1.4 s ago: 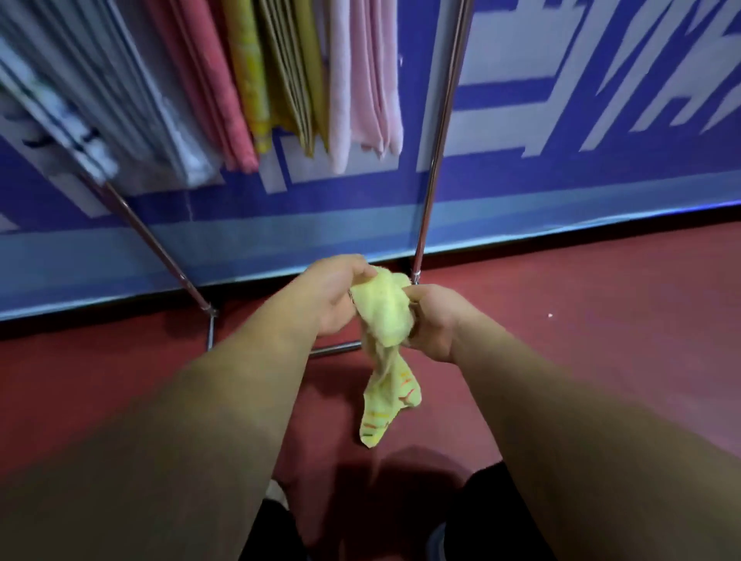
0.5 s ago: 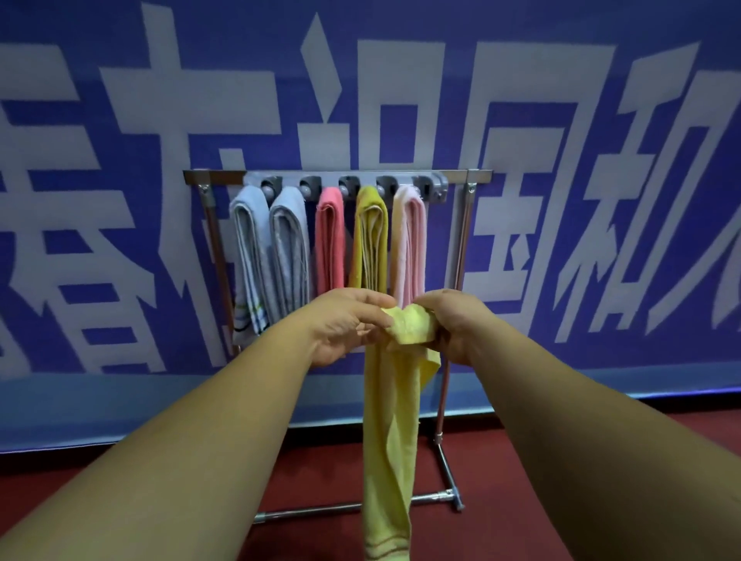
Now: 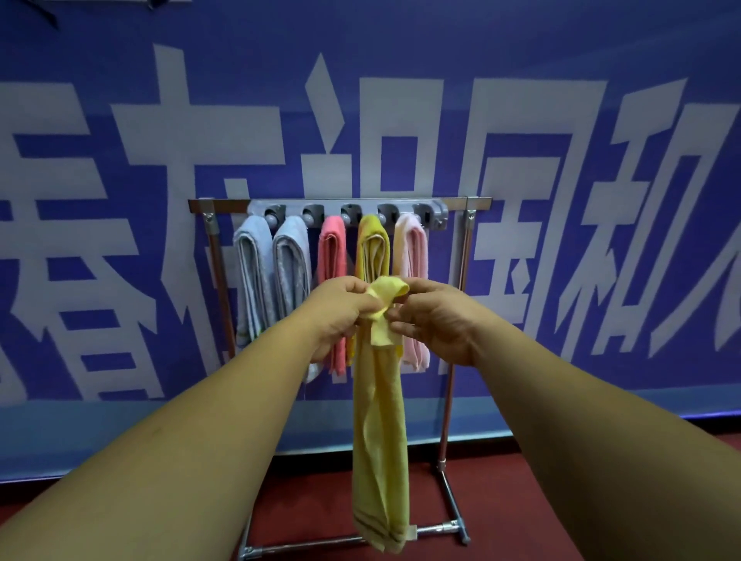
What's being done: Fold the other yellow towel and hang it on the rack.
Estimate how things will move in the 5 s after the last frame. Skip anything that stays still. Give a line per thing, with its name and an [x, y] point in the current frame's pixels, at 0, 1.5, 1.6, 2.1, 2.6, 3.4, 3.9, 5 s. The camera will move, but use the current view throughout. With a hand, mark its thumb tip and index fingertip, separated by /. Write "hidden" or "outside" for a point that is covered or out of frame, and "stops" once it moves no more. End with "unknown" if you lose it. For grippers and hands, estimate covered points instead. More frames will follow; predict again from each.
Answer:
pale yellow towel with orange and red stripes: [380, 411] [412, 416] [409, 420] [404, 414] [396, 429] [389, 428] [403, 437] [401, 459]
left hand: [382, 308]/[381, 303] [385, 285]/[393, 286] [376, 288]/[385, 290] [340, 305]/[353, 301] [313, 313]/[318, 313] [318, 291]/[305, 295] [356, 293]/[354, 301] [387, 350]/[395, 350]
right hand: [398, 318]/[382, 294] [438, 251]/[429, 264] [441, 252]/[431, 264] [439, 268]/[439, 275] [464, 270]/[462, 276] [486, 308]/[481, 302] [437, 298]/[425, 286] [397, 339]/[405, 352]

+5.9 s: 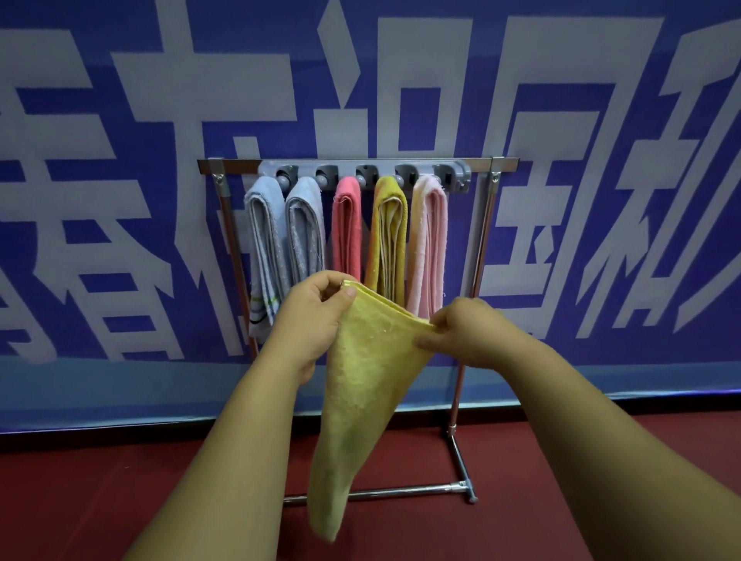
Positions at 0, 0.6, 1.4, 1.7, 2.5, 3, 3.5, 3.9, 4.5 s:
pale yellow towel with orange and red stripes: [361, 393] [381, 372] [414, 375] [418, 375] [375, 389] [393, 386] [435, 389] [429, 398] [410, 404]
left hand: [351, 290]/[362, 289] [326, 248]/[332, 249] [357, 243]/[365, 244] [363, 247]/[367, 247] [399, 264]/[405, 266] [377, 260]/[383, 258] [385, 274]/[384, 274] [406, 274]/[408, 272] [413, 282]/[414, 281]
right hand: [413, 338]/[431, 348] [430, 246]/[438, 253] [463, 235]/[469, 234] [467, 240]/[471, 240] [382, 287]/[403, 294] [436, 283]/[441, 298] [469, 268]/[457, 254] [464, 276]/[440, 283] [428, 285]/[434, 290]

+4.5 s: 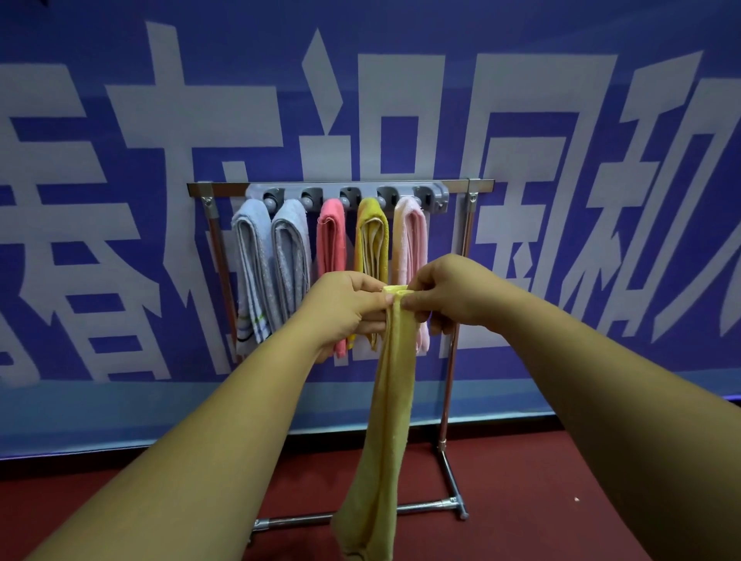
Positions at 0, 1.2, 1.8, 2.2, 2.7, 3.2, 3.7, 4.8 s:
pale yellow towel with orange and red stripes: [389, 416] [375, 407] [377, 403] [402, 396] [405, 367] [402, 344] [408, 349] [411, 337]
left hand: [391, 299]/[392, 297] [375, 296]/[376, 283] [379, 283]/[380, 269] [376, 269]/[375, 258] [402, 297]/[378, 273] [400, 303]/[377, 279] [405, 301]/[385, 276] [399, 328]/[402, 326]
right hand: [405, 301]/[411, 306] [410, 278]/[417, 282] [400, 297]/[404, 287] [411, 254]/[408, 260] [414, 227]/[410, 227] [425, 221]/[418, 219] [423, 206]/[417, 206] [465, 181]/[462, 180]

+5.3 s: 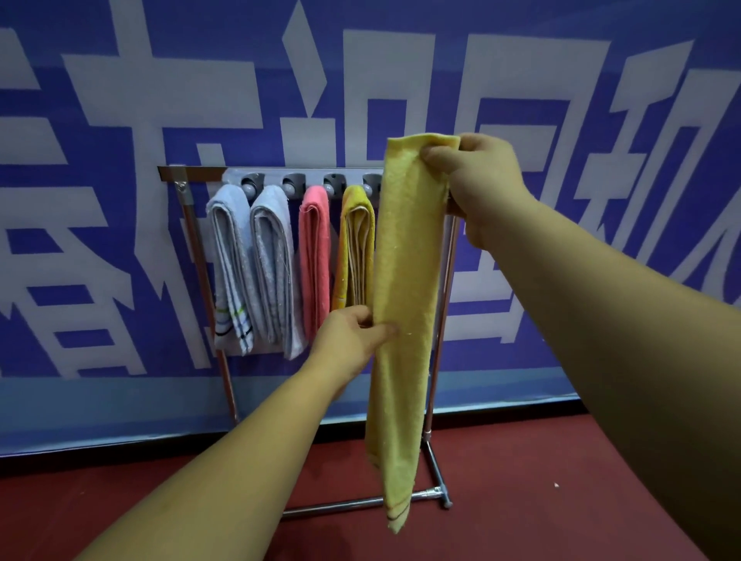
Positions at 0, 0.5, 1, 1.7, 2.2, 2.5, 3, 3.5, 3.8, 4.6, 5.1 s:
pale yellow towel with orange and red stripes: [405, 324] [414, 380] [446, 363] [417, 343] [409, 313] [421, 314] [419, 358] [343, 406] [333, 389] [346, 388] [366, 354]
left hand: [396, 328]/[396, 322] [434, 318]/[432, 316] [427, 295]/[425, 281] [411, 289]/[398, 293] [404, 322]/[398, 313] [401, 341]/[402, 331] [410, 316]/[417, 318] [356, 322]/[370, 316] [352, 309]/[359, 305] [368, 287]/[375, 286] [377, 304]/[373, 277]
right hand: [428, 150]/[428, 151] [453, 248]/[468, 266] [447, 333]/[436, 348] [421, 247]/[420, 253] [439, 224]/[438, 229] [441, 233]/[444, 238] [425, 286]/[435, 303] [379, 364]/[398, 298] [386, 323]/[392, 289] [419, 284]/[394, 282] [421, 251]/[408, 305]

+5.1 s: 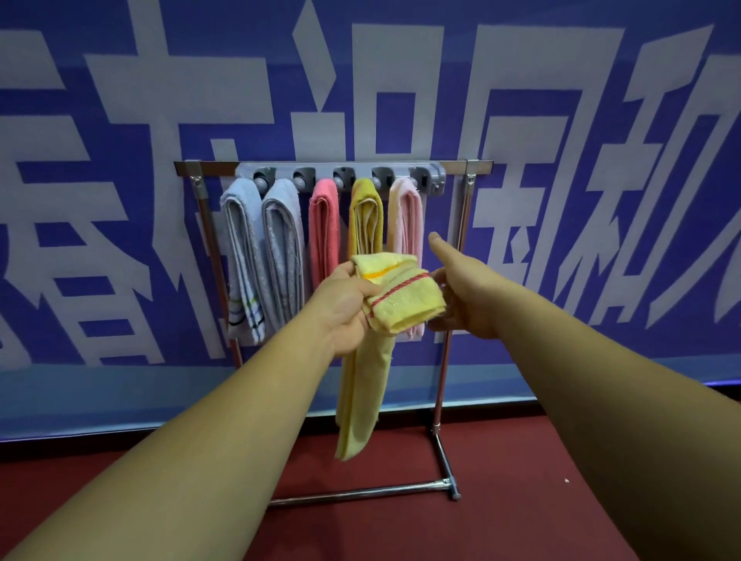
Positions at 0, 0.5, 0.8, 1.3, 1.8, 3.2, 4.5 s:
pale yellow towel with orange and red stripes: [373, 341] [421, 355] [437, 306] [441, 282] [441, 262] [459, 264] [460, 232]
left hand: [383, 293]/[380, 267] [362, 295]/[371, 303] [414, 279]/[435, 284] [423, 286]/[436, 292] [417, 248]/[437, 258] [446, 233]/[463, 238] [446, 180]/[458, 178]
right hand: [426, 241]/[414, 294] [413, 285]/[410, 290] [439, 247]/[433, 266] [472, 234]/[459, 252] [492, 230]/[486, 250] [503, 236]/[495, 254] [460, 167]/[452, 172]

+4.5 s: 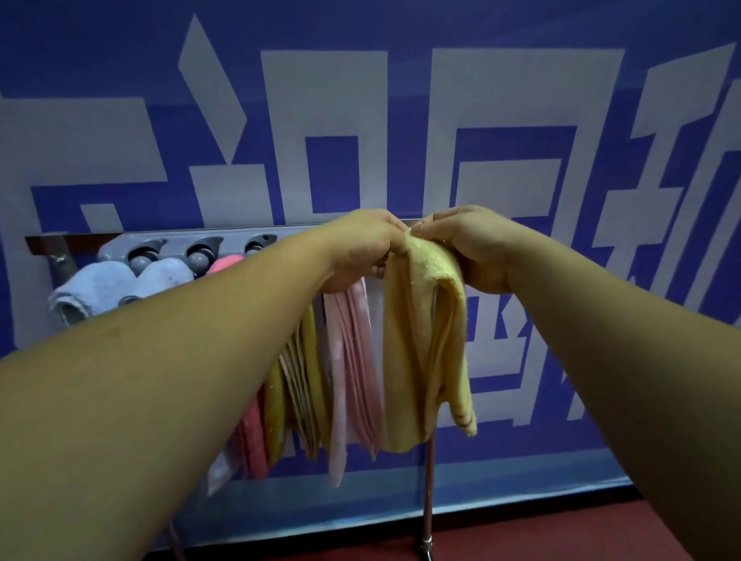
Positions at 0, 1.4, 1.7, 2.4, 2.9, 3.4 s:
pale yellow towel with orange and red stripes: [423, 330] [401, 361] [399, 359] [402, 359] [417, 360] [400, 360]
left hand: [397, 255]/[415, 250] [378, 247]/[387, 247] [392, 285]/[391, 255] [384, 289]/[381, 262] [389, 282]/[382, 262] [394, 299]/[399, 252]
right hand: [416, 237]/[406, 242] [391, 276]/[392, 252] [386, 293]/[398, 250] [414, 279]/[398, 265] [421, 278]/[407, 254] [415, 267]/[402, 233]

